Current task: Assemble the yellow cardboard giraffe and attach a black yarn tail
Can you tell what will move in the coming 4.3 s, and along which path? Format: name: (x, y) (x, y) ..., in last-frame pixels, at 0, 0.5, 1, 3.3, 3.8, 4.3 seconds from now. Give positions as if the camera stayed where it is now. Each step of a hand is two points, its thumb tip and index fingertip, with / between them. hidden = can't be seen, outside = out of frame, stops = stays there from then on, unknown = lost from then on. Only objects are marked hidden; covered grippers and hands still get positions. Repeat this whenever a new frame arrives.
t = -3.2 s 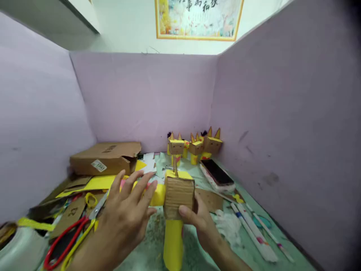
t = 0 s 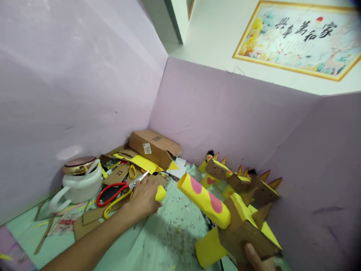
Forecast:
yellow cardboard giraffe with pink spots: (234, 224) (239, 227) (222, 224) hidden hidden (221, 221)
short yellow cardboard tube: (160, 193) (166, 185) (166, 205) (170, 205) stops
left hand: (157, 203)/(159, 186) (164, 200)/(167, 185) (171, 219)/(172, 199) (173, 224)/(172, 196) unknown
right hand: (243, 238)/(246, 220) (247, 240)/(246, 222) (227, 240)/(235, 218) unknown

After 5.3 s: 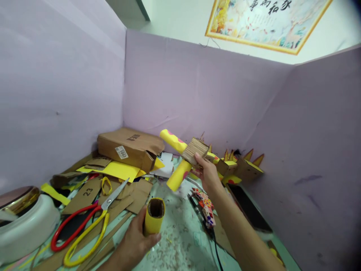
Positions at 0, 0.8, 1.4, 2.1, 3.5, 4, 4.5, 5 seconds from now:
yellow cardboard giraffe with pink spots: (187, 154) (174, 169) (169, 172) (235, 169) outside (352, 213) (255, 200) (216, 213)
short yellow cardboard tube: (154, 217) (179, 240) stops
white marker with pink band: outside outside outside outside outside (221, 250) (138, 189) (133, 197)
small brown cardboard strip: hidden (116, 196) (109, 187) (102, 257) hidden outside stops
left hand: (159, 233)/(157, 213) (131, 198)/(129, 189) (114, 186)/(122, 182) (110, 228)/(110, 236) outside outside (124, 204)/(126, 193) (136, 205)/(133, 199)
right hand: (194, 154)/(193, 153) (186, 165)/(180, 160) (182, 168)/(175, 160) (259, 174)/(252, 167) outside outside (288, 212)/(269, 191) (245, 219)/(229, 198)

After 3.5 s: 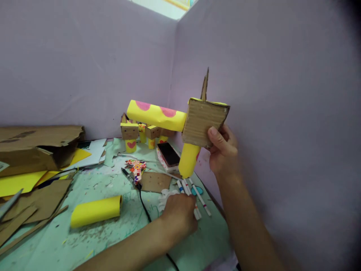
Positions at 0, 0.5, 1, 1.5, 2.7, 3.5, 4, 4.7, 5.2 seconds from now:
yellow cardboard giraffe with pink spots: (191, 126) (183, 133) (140, 150) (108, 176) (92, 190) (89, 193) stops
white marker with pink band: (200, 197) (127, 200) outside outside hidden hidden outside outside (1, 212)
left hand: (188, 216)/(191, 209) (224, 212)/(225, 205) outside outside outside unknown
right hand: (209, 129)/(212, 115) (201, 133)/(202, 122) (153, 148)/(152, 139) (124, 169)/(123, 158) (112, 179)/(112, 163) (110, 182)/(108, 167) (111, 183)/(111, 163) (111, 186)/(114, 162) (110, 187)/(114, 163)

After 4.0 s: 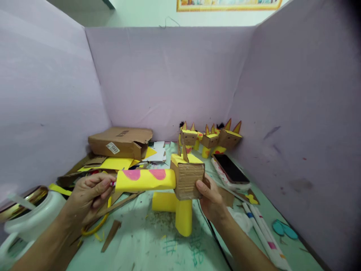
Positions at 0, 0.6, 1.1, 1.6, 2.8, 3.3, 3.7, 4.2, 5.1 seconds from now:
yellow cardboard giraffe with pink spots: (178, 182) (178, 182) (178, 184) (267, 149) (193, 162) (194, 165) (197, 169) (166, 169) (146, 167)
short yellow cardboard tube: (165, 202) (165, 202) (165, 202) (165, 202) (173, 201) (149, 186) (143, 177) (126, 178) (168, 211)
white marker with pink band: (114, 184) (111, 183) (144, 179) (174, 176) (253, 215) stops
right hand: (197, 181)/(191, 164) (196, 184)/(192, 163) (198, 185)/(193, 164) (295, 165)/(296, 147) (208, 169)/(214, 151) (211, 168)/(209, 158) (216, 166)/(202, 165) (179, 166)/(177, 162) (215, 167)/(215, 163)

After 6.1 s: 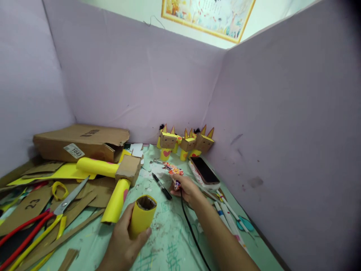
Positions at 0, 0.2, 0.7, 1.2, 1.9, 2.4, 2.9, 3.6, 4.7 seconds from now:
short yellow cardboard tube: (142, 216) (142, 216) (145, 206) (150, 199) (150, 202) stops
floral hot glue gun: (175, 172) (177, 171) (190, 185) (191, 189) (183, 198) (180, 203) (180, 205) (181, 200) (183, 198)
left hand: (150, 223)/(143, 204) (149, 224)/(142, 205) (151, 212)/(147, 193) (154, 208)/(152, 189) (149, 212)/(152, 192) (148, 209)/(152, 193) stops
right hand: (173, 173)/(171, 174) (172, 174)/(172, 176) (183, 195)/(184, 197) (186, 204)/(179, 197) (184, 212)/(178, 218) (182, 218)/(179, 223) (181, 218)/(178, 219) (181, 214)/(181, 224) (181, 210)/(189, 225)

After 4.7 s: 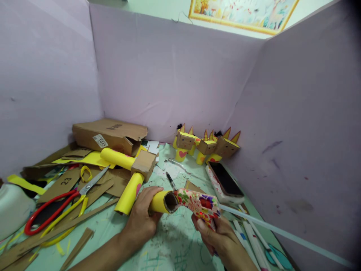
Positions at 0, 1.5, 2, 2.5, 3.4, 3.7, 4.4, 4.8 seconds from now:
short yellow cardboard tube: (163, 202) (161, 211) (160, 210) (157, 204) (156, 197) stops
floral hot glue gun: (198, 204) (204, 207) (202, 208) (203, 208) (205, 209) (203, 207) (199, 213) (198, 215)
left hand: (159, 206)/(163, 191) (161, 226)/(166, 203) (160, 225)/(165, 202) (156, 215)/(162, 195) (156, 205)/(157, 188) stops
right hand: (195, 217)/(203, 237) (204, 218)/(199, 188) (202, 220)/(195, 191) (202, 224)/(193, 195) (205, 223)/(193, 202) (205, 225)/(198, 190) (199, 229)/(188, 198) (197, 234)/(189, 198)

